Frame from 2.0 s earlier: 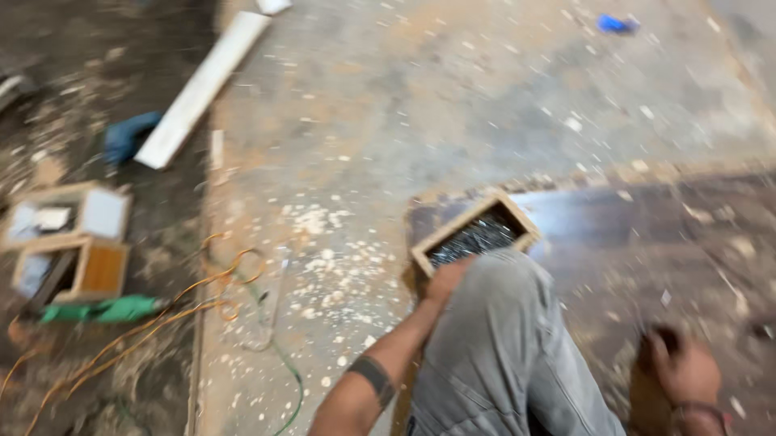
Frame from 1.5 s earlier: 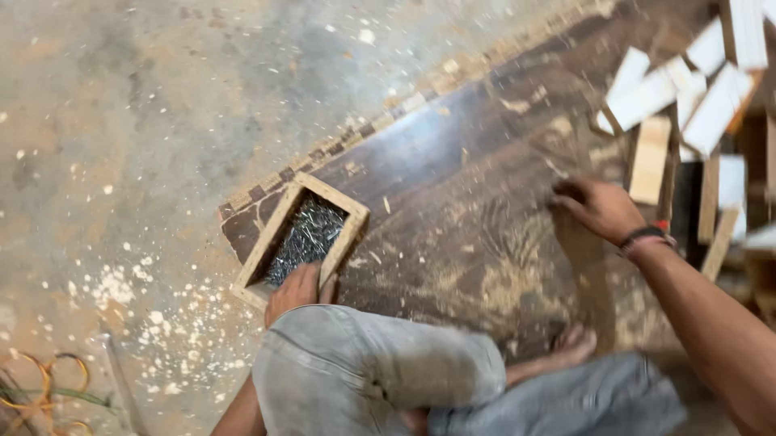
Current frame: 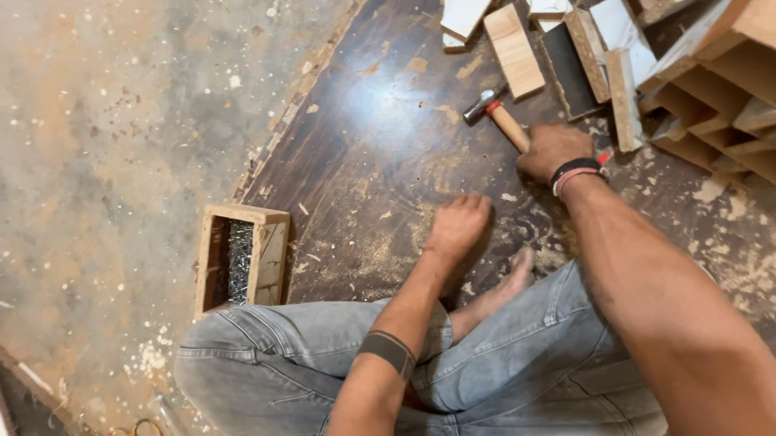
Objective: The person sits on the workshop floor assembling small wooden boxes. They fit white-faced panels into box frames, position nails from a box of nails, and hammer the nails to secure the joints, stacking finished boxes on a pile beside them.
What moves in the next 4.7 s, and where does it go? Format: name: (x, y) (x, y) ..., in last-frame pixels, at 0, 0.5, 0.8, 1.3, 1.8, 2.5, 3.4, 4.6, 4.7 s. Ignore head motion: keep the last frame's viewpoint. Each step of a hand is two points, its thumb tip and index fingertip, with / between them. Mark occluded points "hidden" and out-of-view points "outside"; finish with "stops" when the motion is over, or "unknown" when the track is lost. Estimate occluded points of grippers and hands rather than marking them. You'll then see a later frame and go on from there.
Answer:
wooden-handled hammer with red band: (509, 127) (479, 153) (439, 206) (417, 195) (415, 202) (426, 191) (410, 194) (460, 189) (460, 189)
small white-faced particleboard panel: (453, 40) (453, 40) (453, 40) (453, 40) (453, 40) (453, 40) (453, 40) (453, 40) (445, 6)
left hand: (480, 215)/(481, 207) (381, 190)/(382, 183) (385, 176)/(385, 175) (383, 176)/(387, 171) (391, 180)/(388, 175) (391, 179)/(388, 174) (383, 180)/(384, 178) (408, 202)/(399, 203) (407, 199)/(400, 204)
right hand: (528, 166)/(538, 150) (466, 152)/(472, 137) (433, 213)/(451, 182) (427, 216)/(437, 185) (435, 215)/(445, 198) (439, 209)/(450, 194) (426, 215)/(434, 185) (433, 78)/(448, 37) (430, 82)/(442, 45)

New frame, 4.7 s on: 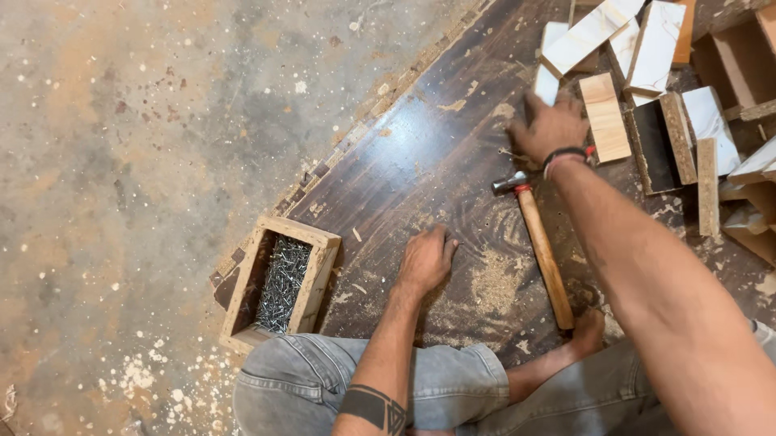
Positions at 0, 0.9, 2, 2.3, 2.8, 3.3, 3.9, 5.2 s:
wooden-handled hammer with red band: (541, 248) (541, 248) (541, 248) (534, 227) (531, 257) (517, 270) (518, 267) (508, 273)
small white-faced particleboard panel: (550, 63) (454, 244) (466, 257) (463, 252) (461, 255) (464, 260) (445, 229) (456, 247)
small steel nail: hidden hidden (463, 228) (460, 230) (464, 232) (467, 233) (446, 201) (469, 221)
left hand: (457, 240)/(446, 243) (440, 259)/(445, 251) (461, 236)/(462, 227) (458, 237)/(459, 228) (460, 238)/(462, 228) (462, 237)/(468, 226) (446, 209)/(445, 198) (466, 227)/(468, 218)
right hand: (504, 129)/(521, 96) (475, 249)/(471, 237) (483, 243)/(484, 224) (518, 257)/(543, 226) (523, 295)/(541, 261) (517, 301)/(529, 270) (514, 297)/(524, 269) (513, 312)/(531, 275)

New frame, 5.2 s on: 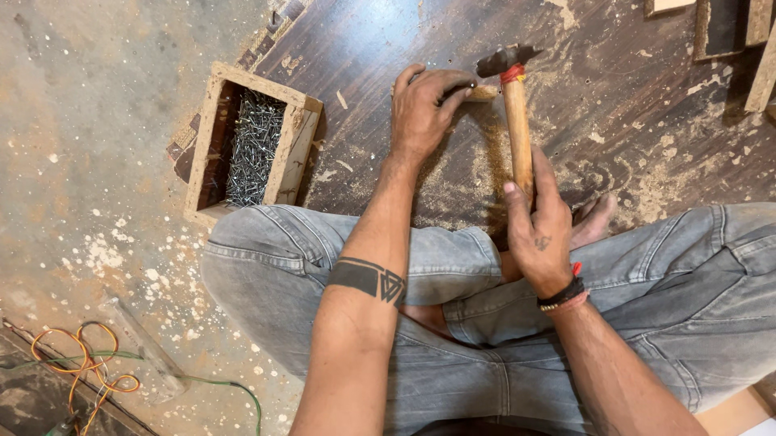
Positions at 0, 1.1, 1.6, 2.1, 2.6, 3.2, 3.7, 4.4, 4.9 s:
wooden-handled hammer with red band: (519, 133) (522, 138) (518, 138) (540, 118) (514, 125) (568, 151) (519, 126) (572, 110) (548, 124)
small white-faced particleboard panel: (463, 93) (465, 91) (465, 91) (456, 78) (457, 79) (457, 79) (454, 78) (448, 82) (448, 68)
small steel nail: (472, 86) (473, 85) (471, 86) (465, 72) hidden hidden hidden hidden hidden
left hand: (468, 94)/(471, 83) (468, 91)/(469, 81) (468, 89)/(471, 80) (455, 88)/(458, 71) (460, 86)/(460, 66) (458, 87)/(458, 68) (458, 88)/(458, 55) (439, 57)/(465, 71) (456, 82)/(444, 52)
right hand: (513, 184)/(539, 144) (519, 189)/(550, 143) (518, 190)/(543, 145) (526, 181)/(549, 141) (525, 172)/(548, 131) (531, 191)/(554, 147) (530, 186)/(543, 157) (552, 155)/(540, 148) (530, 156)/(522, 153)

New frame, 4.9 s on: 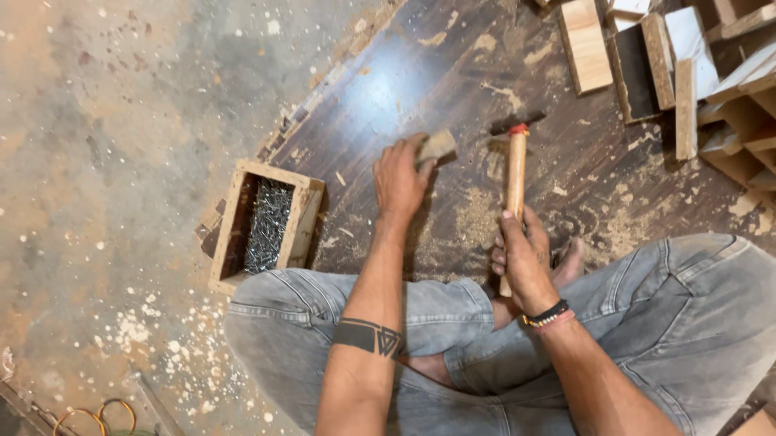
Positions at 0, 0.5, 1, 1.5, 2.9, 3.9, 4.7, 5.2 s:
wooden-handled hammer with red band: (515, 188) (502, 129) (467, 179) (479, 177) (481, 179) (476, 191) (479, 193) (505, 168)
small white-faced particleboard panel: (430, 149) (417, 154) (407, 152) (414, 156) (430, 156) (430, 159) (431, 162) (450, 159)
left hand: (438, 159)/(425, 138) (415, 160)/(410, 147) (414, 156)/(402, 144) (422, 165)/(412, 150) (436, 166)/(425, 149) (434, 169)/(428, 154) (434, 170)/(430, 157) (449, 174)/(439, 156)
right hand: (507, 215)/(501, 213) (497, 181)/(504, 166) (476, 217)/(484, 192) (488, 214)/(501, 192) (488, 213)/(493, 226) (485, 217)/(492, 224) (481, 219)/(483, 233) (505, 196)/(492, 219)

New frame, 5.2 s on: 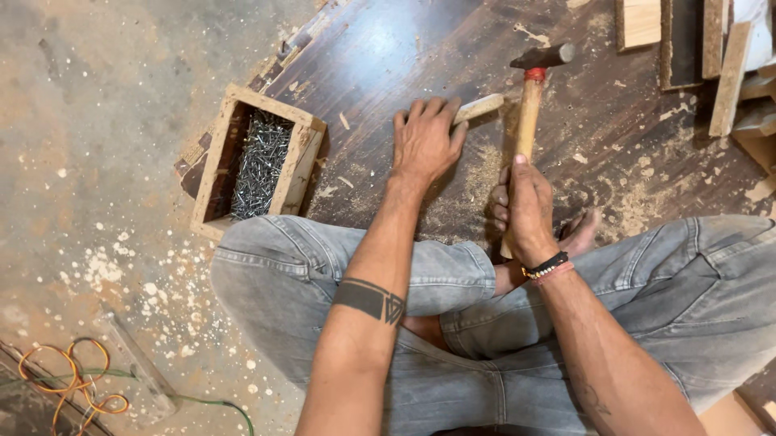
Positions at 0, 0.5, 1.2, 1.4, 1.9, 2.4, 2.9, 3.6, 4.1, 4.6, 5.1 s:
wooden-handled hammer with red band: (527, 127) (511, 131) (528, 146) (497, 143) (491, 142) (510, 136) (508, 137) (528, 145) (506, 134) stops
small white-faced particleboard panel: (463, 113) (449, 111) stops
left hand: (461, 129)/(452, 107) (439, 133)/(436, 98) (445, 122)/(438, 101) (449, 120)/(442, 100) (448, 122)/(440, 100) (448, 121)/(442, 100) (448, 122)/(443, 101) (449, 121)/(442, 100) (441, 123)/(438, 99) stops
right hand: (523, 159)/(504, 182) (508, 161)/(495, 185) (514, 182)/(510, 189) (503, 178)/(502, 185) (496, 174)/(501, 188) (509, 181)/(508, 196) (509, 179)/(509, 193) (518, 183)/(516, 189) (509, 168)/(509, 187) stops

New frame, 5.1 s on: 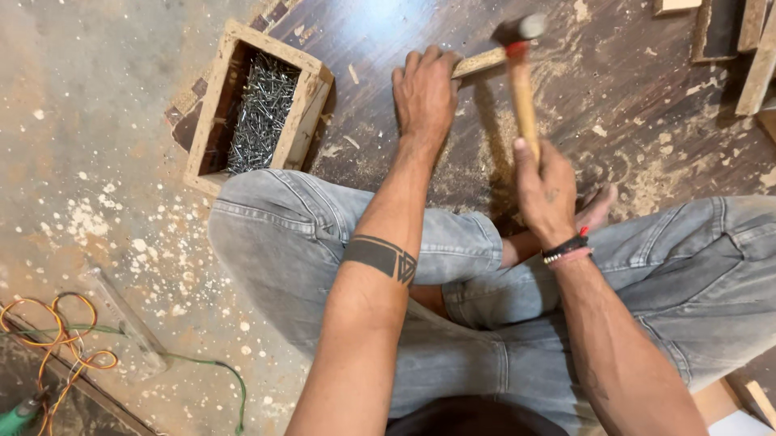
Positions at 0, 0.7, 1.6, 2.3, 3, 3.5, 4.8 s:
wooden-handled hammer with red band: (524, 103) (556, 83) (509, 109) (523, 104) (527, 98) (547, 112) (559, 111)
small white-faced particleboard panel: (466, 67) (466, 65) (454, 67) (447, 66) (461, 65) (470, 64) (473, 62)
left hand: (453, 87)/(454, 60) (452, 86)/(453, 62) (451, 79)/(449, 55) (436, 86)/(432, 59) (446, 82)/(447, 60) (451, 86)/(452, 60) (448, 84)/(444, 61)
right hand: (524, 143)/(524, 155) (540, 136)/(531, 151) (512, 133)/(505, 157) (521, 122)/(506, 148) (517, 140)/(508, 159) (526, 148)/(518, 161) (534, 157)/(522, 162)

